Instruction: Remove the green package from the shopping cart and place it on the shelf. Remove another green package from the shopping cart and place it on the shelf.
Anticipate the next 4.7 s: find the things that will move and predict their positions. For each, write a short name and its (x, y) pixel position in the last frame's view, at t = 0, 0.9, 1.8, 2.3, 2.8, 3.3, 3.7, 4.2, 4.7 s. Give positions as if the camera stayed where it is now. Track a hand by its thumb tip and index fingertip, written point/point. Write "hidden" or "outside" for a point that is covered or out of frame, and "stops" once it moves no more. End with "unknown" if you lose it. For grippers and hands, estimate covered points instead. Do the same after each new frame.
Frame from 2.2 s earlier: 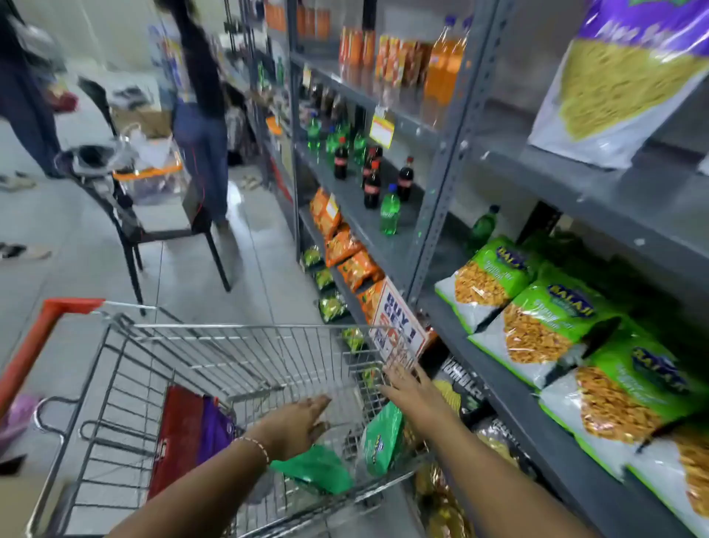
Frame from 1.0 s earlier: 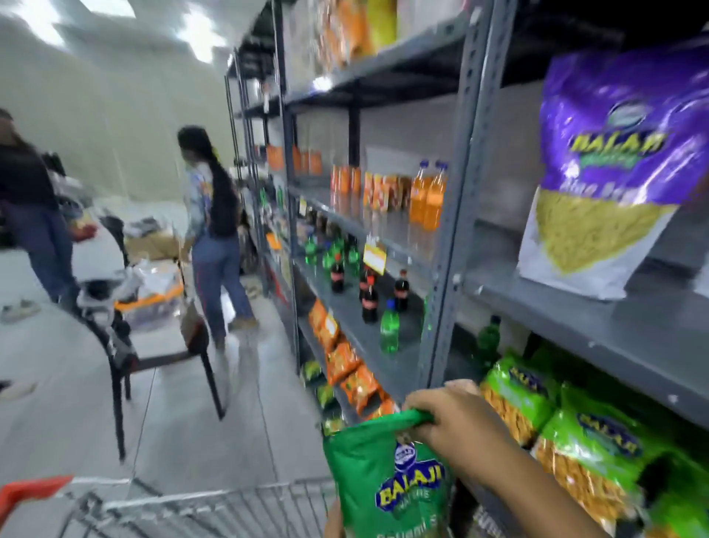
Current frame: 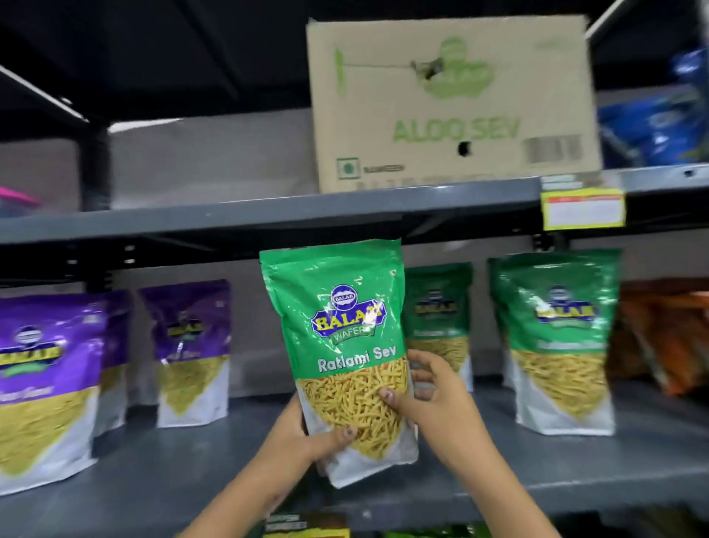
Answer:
green Balaji Ratlami Sev package: (346, 361) (414, 350) hidden hidden hidden hidden hidden (423, 362) (423, 362)
green Balaji Ratlami Sev package: hidden hidden hidden hidden hidden hidden outside outside (268, 370)
left hand: (359, 442)/(339, 390) (431, 415)/(406, 373) outside unknown
right hand: (380, 397)/(401, 358) (439, 392)/(457, 367) outside outside unknown

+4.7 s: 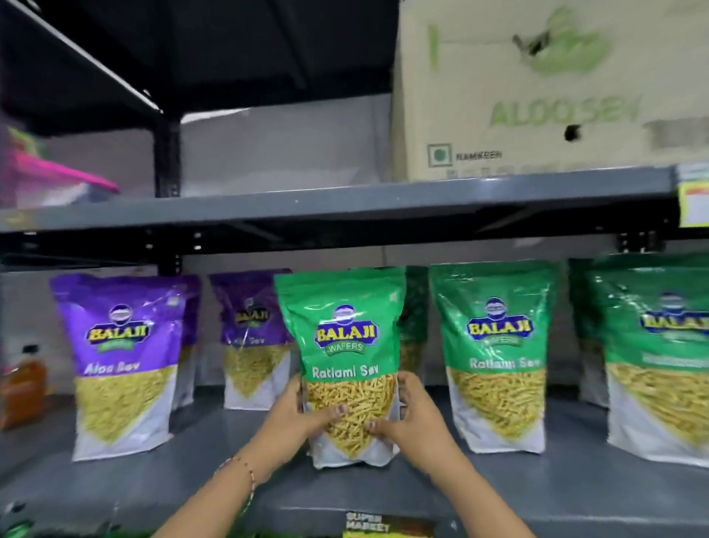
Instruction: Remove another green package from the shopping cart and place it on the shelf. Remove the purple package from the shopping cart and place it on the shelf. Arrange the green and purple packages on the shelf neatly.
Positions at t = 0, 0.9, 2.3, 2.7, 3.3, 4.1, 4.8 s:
green Balaji Ratlami Sev package: (347, 364) (370, 354) stops
purple Balaji Aloo Sev package: hidden hidden hidden hidden outside (196, 357) (217, 358)
left hand: (347, 414)/(328, 377) (250, 431)/(238, 402) unknown
right hand: (366, 428)/(383, 381) (346, 412)/(357, 372) unknown

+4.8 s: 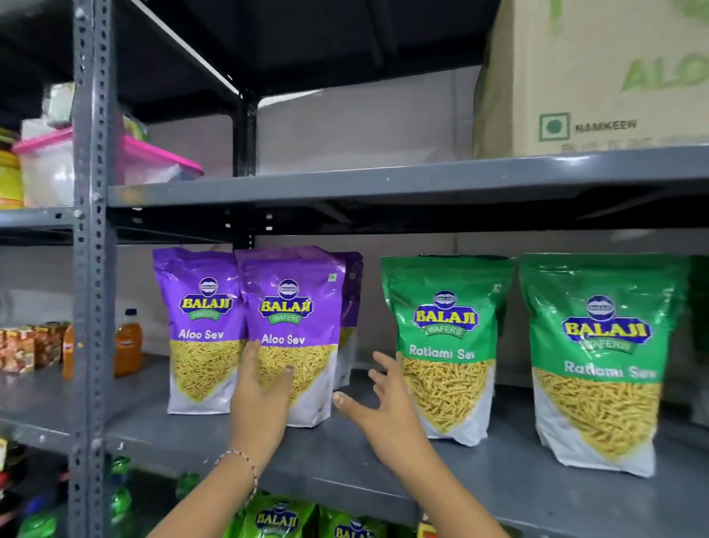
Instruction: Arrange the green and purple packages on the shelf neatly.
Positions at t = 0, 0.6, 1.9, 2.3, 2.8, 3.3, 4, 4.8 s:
green Balaji Ratlami Sev package: (598, 361) (583, 357) (619, 359) (630, 359) stops
green Balaji Ratlami Sev package: (445, 346) (445, 346) (445, 346) (445, 346) (463, 348) (473, 351) stops
purple Balaji Aloo Sev package: (290, 333) (290, 333) (290, 333) (290, 333) (290, 333) (290, 333) (290, 333) (310, 334)
left hand: (290, 368)/(261, 339) (539, 386)/(538, 393) (609, 400)/(586, 410) (402, 350)/(380, 336) (415, 378)/(430, 377) (423, 383)/(448, 393) (260, 372)/(256, 353) (280, 376)/(285, 368)
right hand: (333, 399)/(365, 355) (651, 416)/(662, 392) (702, 423)/(702, 408) (552, 405)/(557, 376) (486, 405)/(499, 383) (505, 401)/(507, 385) (368, 391)/(371, 371) (315, 403)/(330, 373)

